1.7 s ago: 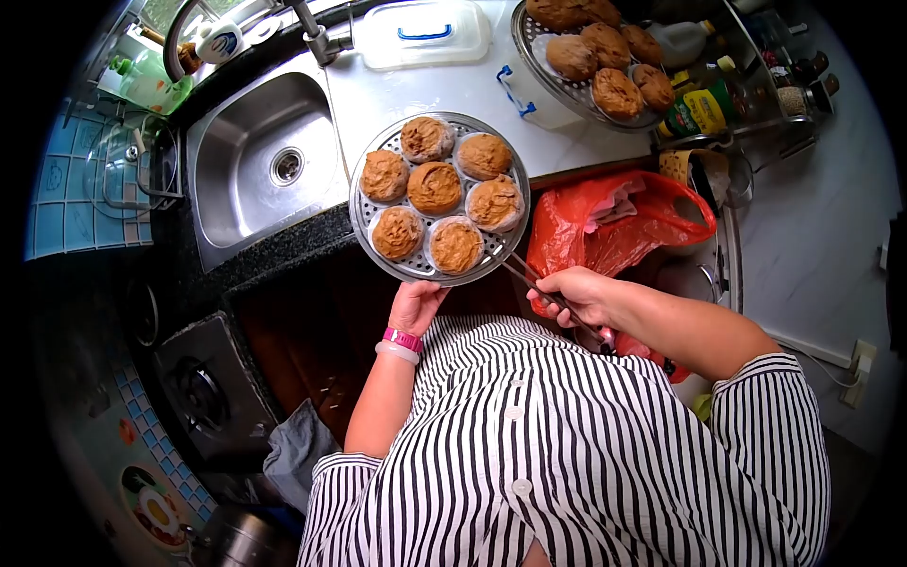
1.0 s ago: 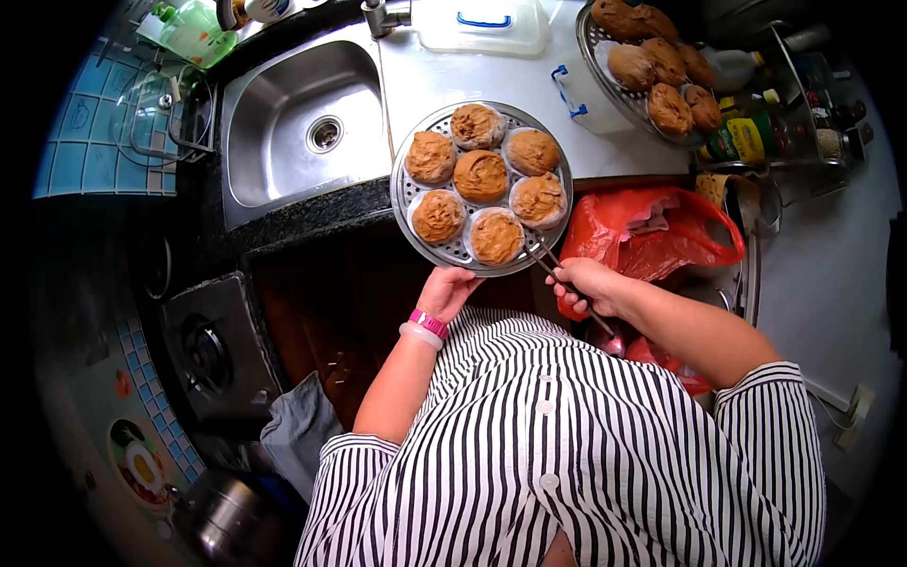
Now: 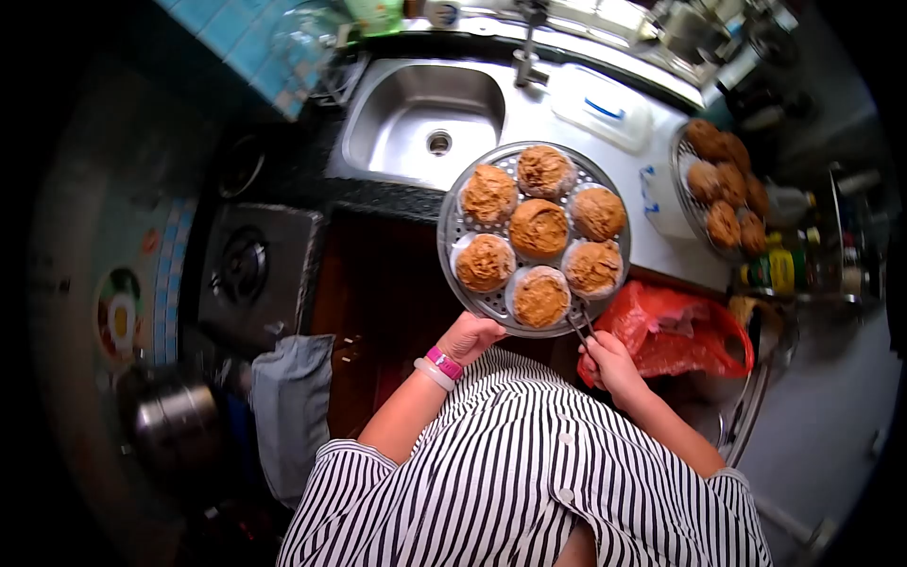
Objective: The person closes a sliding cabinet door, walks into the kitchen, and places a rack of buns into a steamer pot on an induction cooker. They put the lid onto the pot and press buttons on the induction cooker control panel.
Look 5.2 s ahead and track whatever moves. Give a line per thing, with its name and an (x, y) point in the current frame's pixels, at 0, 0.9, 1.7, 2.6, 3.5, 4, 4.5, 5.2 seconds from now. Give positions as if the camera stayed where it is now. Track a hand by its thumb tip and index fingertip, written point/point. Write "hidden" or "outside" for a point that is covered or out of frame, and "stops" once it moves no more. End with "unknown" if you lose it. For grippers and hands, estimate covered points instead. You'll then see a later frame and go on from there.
steamer rack of buns in paper liners: (534, 238) (317, 337) (293, 361) (515, 265) (494, 243) (332, 273) (129, 460) (146, 486)
domed steel pot lid: (145, 414) (145, 414) (160, 415) (240, 251) (345, 205) (314, 247) (274, 313) (274, 313)
pair of dark chopsticks: (587, 340) (424, 391) (369, 421) (580, 351) (587, 326) (535, 314) (149, 470) (142, 469)
left hand: (499, 329)/(511, 307) (320, 419)/(325, 388) (124, 408)/(130, 423) (189, 244)/(191, 251) (336, 171)/(326, 180) (257, 395)/(293, 369) (268, 540)/(275, 528) (274, 557)/(277, 547)
right hand: (589, 340)/(584, 351) (429, 393)/(432, 407) (376, 426)/(379, 439) (582, 352)/(580, 362) (590, 322)/(583, 329) (527, 307)/(536, 321) (141, 458)/(149, 470) (142, 463)/(146, 476)

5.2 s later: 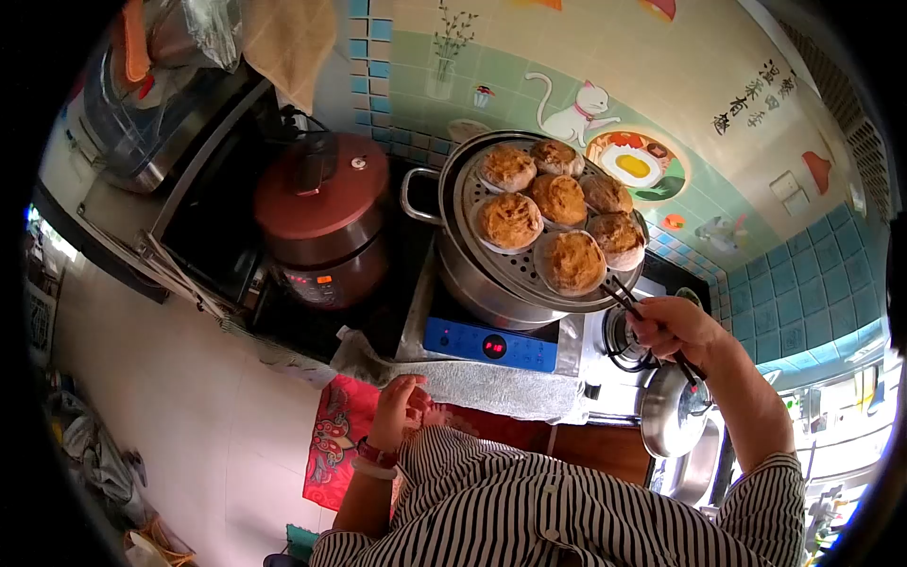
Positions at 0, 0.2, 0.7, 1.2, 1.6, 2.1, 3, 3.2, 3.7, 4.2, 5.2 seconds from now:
steamer rack of buns in paper liners: (550, 220) (544, 217) (545, 218) (541, 216) (539, 227) (532, 228) (522, 232) (525, 229) (602, 302) (599, 369) (706, 399)
pair of dark chopsticks: (652, 326) (649, 317) (650, 303) (644, 299) (640, 315) (621, 331) (618, 345) (621, 356) (640, 440) (526, 429) outside
left hand: (410, 381)/(424, 383) (410, 375)/(423, 377) (407, 364)/(420, 365) (401, 359)/(414, 360) (399, 366)/(414, 367) (404, 365)/(418, 367) (407, 374)/(418, 376) (412, 375)/(422, 378) (505, 399)/(524, 393) (513, 338)/(521, 349) (595, 339)/(589, 349)
right hand: (641, 308)/(638, 322) (638, 298)/(635, 311) (640, 289)/(637, 303) (635, 287)/(637, 300) (629, 304)/(628, 320) (614, 315)/(614, 329) (609, 328)/(606, 341) (613, 339)/(606, 354) (641, 443)/(625, 455) (523, 429)/(510, 425) outside

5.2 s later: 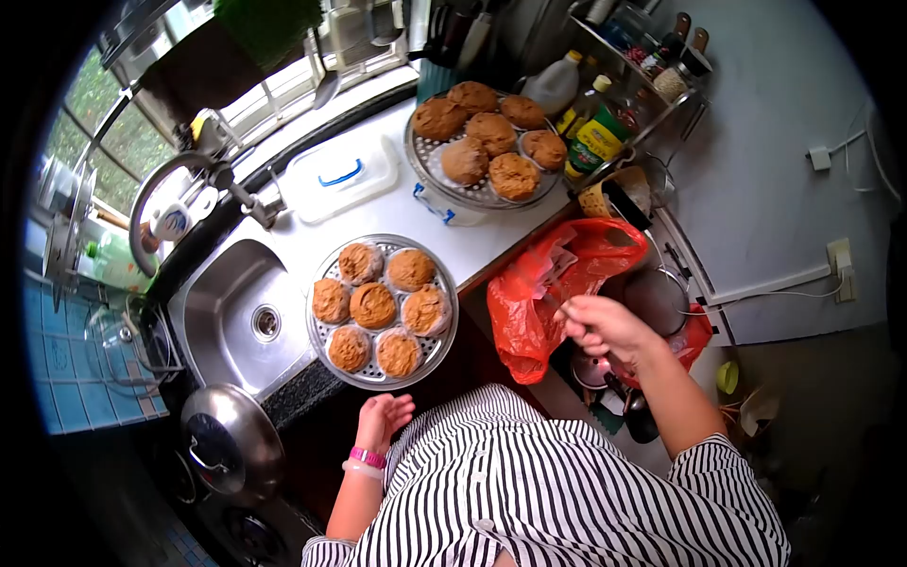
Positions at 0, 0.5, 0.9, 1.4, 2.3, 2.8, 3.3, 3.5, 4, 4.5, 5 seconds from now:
steamer rack of larger brown buns: (485, 146) (485, 146) (485, 146) (485, 146) (453, 149) (455, 150) (457, 151) (466, 150) (462, 123) (237, 290) (170, 510)
pair of dark chopsticks: (572, 315) (627, 208) (632, 192) (627, 183) (630, 161) (626, 158) (610, 158) (615, 157) (656, 145) outside hidden
left hand: (389, 397)/(396, 395) (524, 232)/(519, 221) (550, 190)/(544, 189) (560, 168)/(560, 175) (563, 155)/(566, 166) (566, 154)/(568, 164) (566, 159)/(562, 162) (546, 158)/(537, 153) (589, 159)/(575, 147) outside unknown
right hand: (572, 308)/(562, 321) (623, 200)/(616, 207) (622, 182)/(618, 190) (616, 172)/(613, 178) (621, 155)/(619, 160) (615, 150)/(608, 160) (598, 149)/(597, 158) (606, 149)/(605, 158) (646, 138)/(648, 148) outside unknown

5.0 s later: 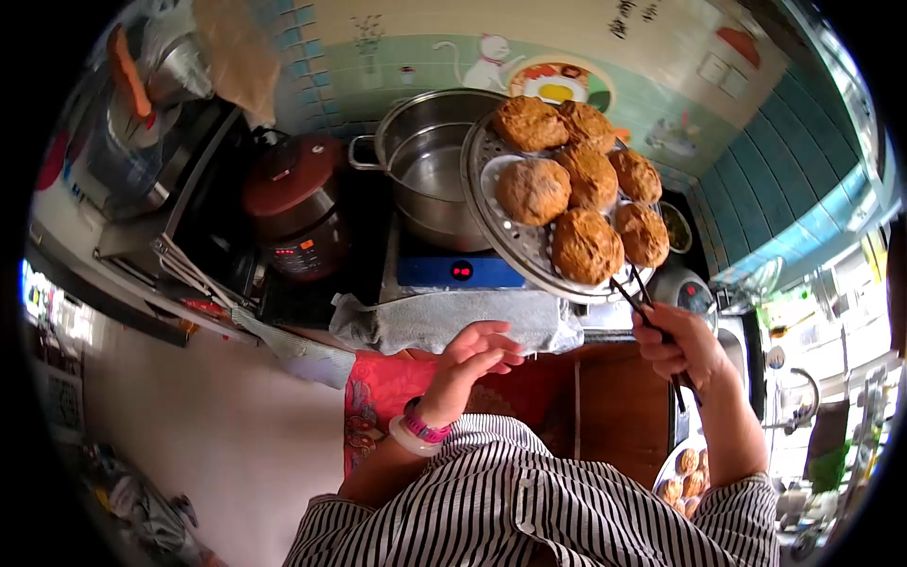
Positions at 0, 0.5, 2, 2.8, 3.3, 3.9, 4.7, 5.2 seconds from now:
steamer rack of larger brown buns: (567, 196) (479, 172) (443, 185) (437, 175) (424, 168) (420, 165) (427, 167) (423, 172)
pair of dark chopsticks: (658, 335) (595, 251) (553, 256) (552, 250) (539, 238) (535, 256) (513, 248) (508, 254)
left hand: (495, 351)/(506, 327) (382, 372)/(385, 354) (319, 298)/(322, 284) (447, 245)/(432, 211) (310, 197)/(311, 183) (398, 270)/(401, 271) (552, 319)/(573, 296) (556, 325)/(574, 304)
right hand: (652, 309)/(645, 322) (575, 228)/(570, 239) (535, 236)/(532, 254) (529, 232)/(523, 249) (517, 218)/(514, 232) (516, 233)/(509, 248) (514, 239)/(503, 257) (518, 264)/(505, 281)

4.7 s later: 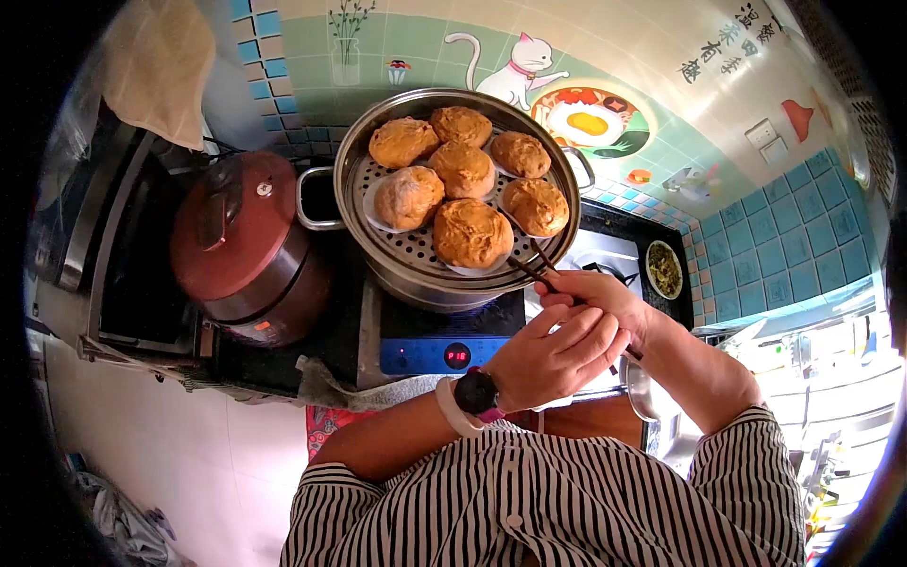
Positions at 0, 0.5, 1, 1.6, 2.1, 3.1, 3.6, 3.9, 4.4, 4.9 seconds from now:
steamer rack of larger brown buns: (459, 190) (461, 192) (453, 195) (452, 195) (453, 203) (451, 203) (448, 205) (443, 213) (469, 225) (469, 225)
pair of dark chopsticks: (551, 279) (552, 286) (572, 297) (580, 298) (581, 300) (566, 309) (564, 289) (564, 285) (638, 289) (633, 361)
left hand: (598, 353)/(622, 328) (601, 359)/(621, 337) (593, 361)/(604, 341) (312, 204)/(270, 175) (303, 216)/(293, 181) (299, 225)/(290, 188) (301, 226)/(291, 187) (301, 228)/(288, 189) (304, 236)/(291, 196) (311, 249)/(297, 208)
right hand: (552, 271)/(541, 289) (564, 296)/(547, 315) (581, 290)/(577, 317) (578, 283)/(591, 309) (580, 288)/(592, 311) (573, 297)/(586, 327) (550, 277)/(565, 296) (547, 275)/(554, 290) (644, 292)/(651, 330) (647, 371)/(626, 388)

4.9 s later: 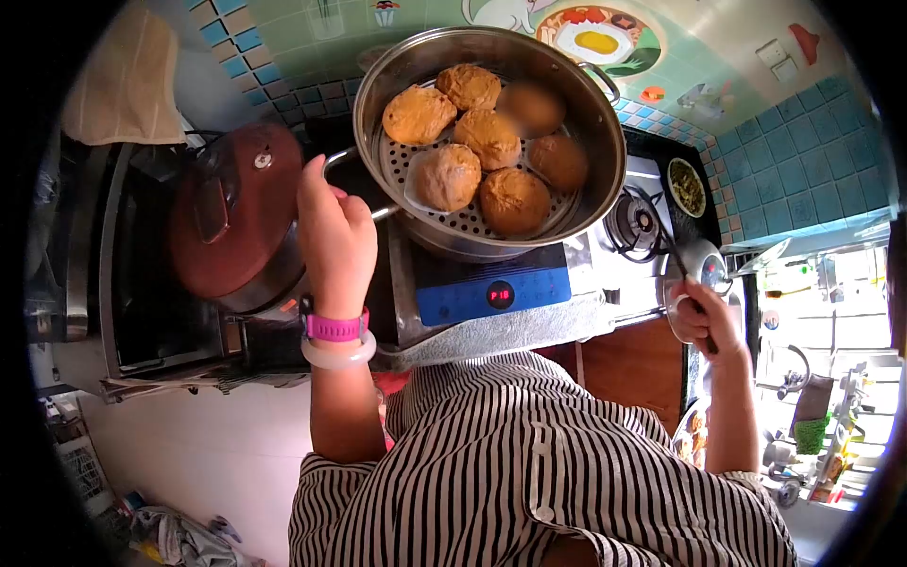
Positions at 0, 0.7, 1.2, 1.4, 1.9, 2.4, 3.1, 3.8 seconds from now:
pair of dark chopsticks: (682, 269) (663, 366) (693, 403) (693, 409) (652, 392) (638, 425) (704, 495) (698, 477)
left hand: (344, 197)/(322, 160) (337, 173)/(329, 140) (362, 238)/(314, 217) (494, 366)/(463, 347) (430, 418)/(416, 399) (561, 348)/(563, 336) (681, 442)/(676, 433) (683, 446)/(687, 440)
right hand: (696, 279)/(680, 298) (664, 375)/(649, 382) (682, 408)/(679, 417) (684, 414)/(683, 428) (646, 416)/(642, 422) (634, 440)/(624, 443) (694, 504)/(693, 501) (691, 483)/(687, 477)

